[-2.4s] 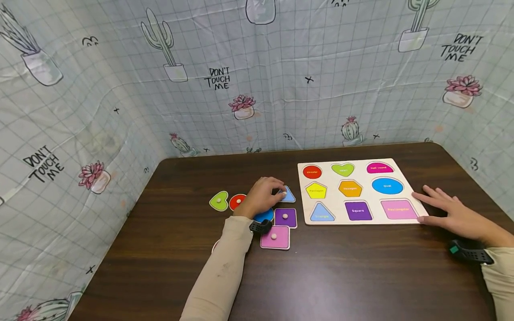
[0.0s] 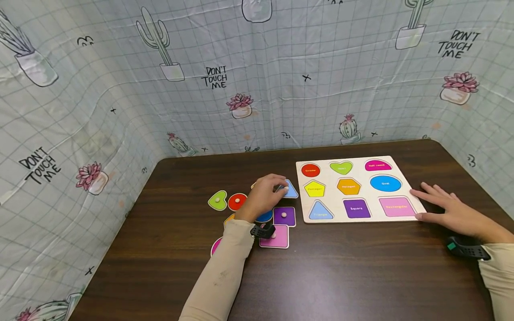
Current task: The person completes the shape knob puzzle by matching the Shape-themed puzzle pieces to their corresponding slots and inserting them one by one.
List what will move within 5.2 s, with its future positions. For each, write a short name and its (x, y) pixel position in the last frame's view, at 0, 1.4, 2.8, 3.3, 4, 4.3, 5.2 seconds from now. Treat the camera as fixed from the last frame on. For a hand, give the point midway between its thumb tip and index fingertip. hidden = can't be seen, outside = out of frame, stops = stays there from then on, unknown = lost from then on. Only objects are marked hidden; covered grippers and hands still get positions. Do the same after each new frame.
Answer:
light blue triangle puzzle piece: (290, 191) (310, 201) (321, 210) stops
left hand: (290, 187) (310, 198) (321, 207) (319, 207) (320, 206) (320, 206) (288, 201)

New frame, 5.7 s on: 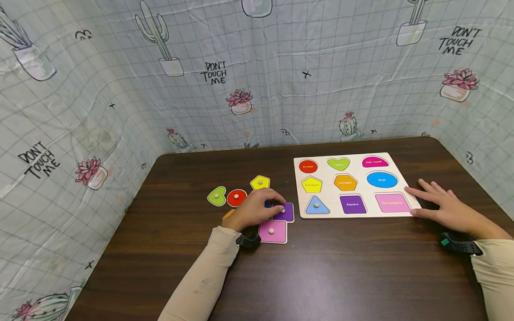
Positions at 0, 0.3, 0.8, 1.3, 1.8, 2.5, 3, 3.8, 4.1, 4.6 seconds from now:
purple square puzzle piece: (284, 212) (285, 212) (284, 212) (284, 206) (287, 203) (295, 197) (309, 194) (322, 195) (325, 193) (332, 192)
left hand: (286, 205) (286, 208) (286, 209) (286, 204) (288, 200) (297, 194) (309, 192) (322, 193) (326, 190) (332, 189)

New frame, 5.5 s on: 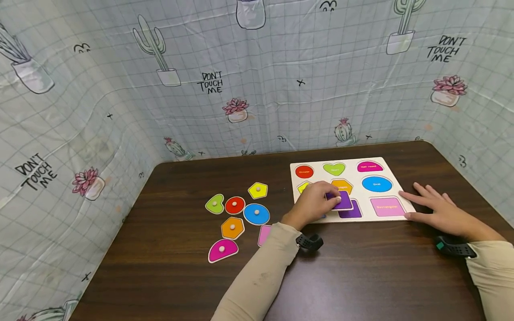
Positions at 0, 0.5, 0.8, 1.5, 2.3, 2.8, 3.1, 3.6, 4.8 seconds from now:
purple square puzzle piece: (341, 201) (346, 204) stops
left hand: (341, 198) (346, 202) (350, 203) (350, 203) (352, 203) (352, 203) (351, 204) (351, 203) (338, 203)

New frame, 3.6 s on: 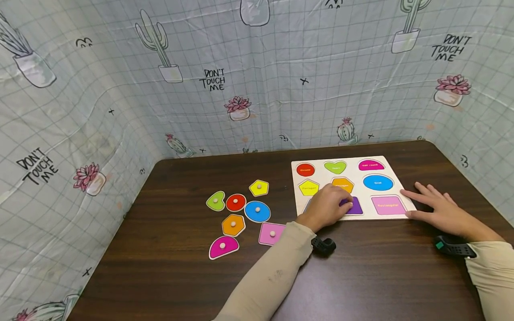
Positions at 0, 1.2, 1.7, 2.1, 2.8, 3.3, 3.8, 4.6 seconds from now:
left hand: (353, 203) (340, 202) (322, 209) (306, 208) (284, 219) (279, 225) (278, 231) (277, 232)

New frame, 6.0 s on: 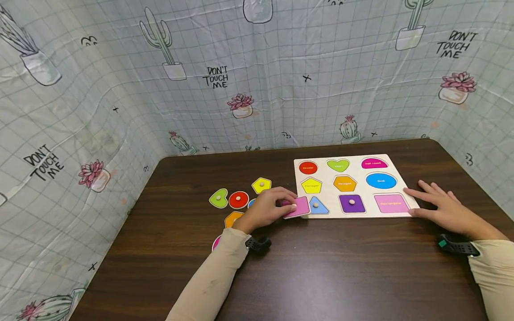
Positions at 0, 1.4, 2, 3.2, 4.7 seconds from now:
pink rectangle puzzle piece: (296, 208) (325, 200) (334, 202) (357, 201) (379, 203)
left hand: (298, 205) (325, 200) (333, 200) (356, 199) (377, 203)

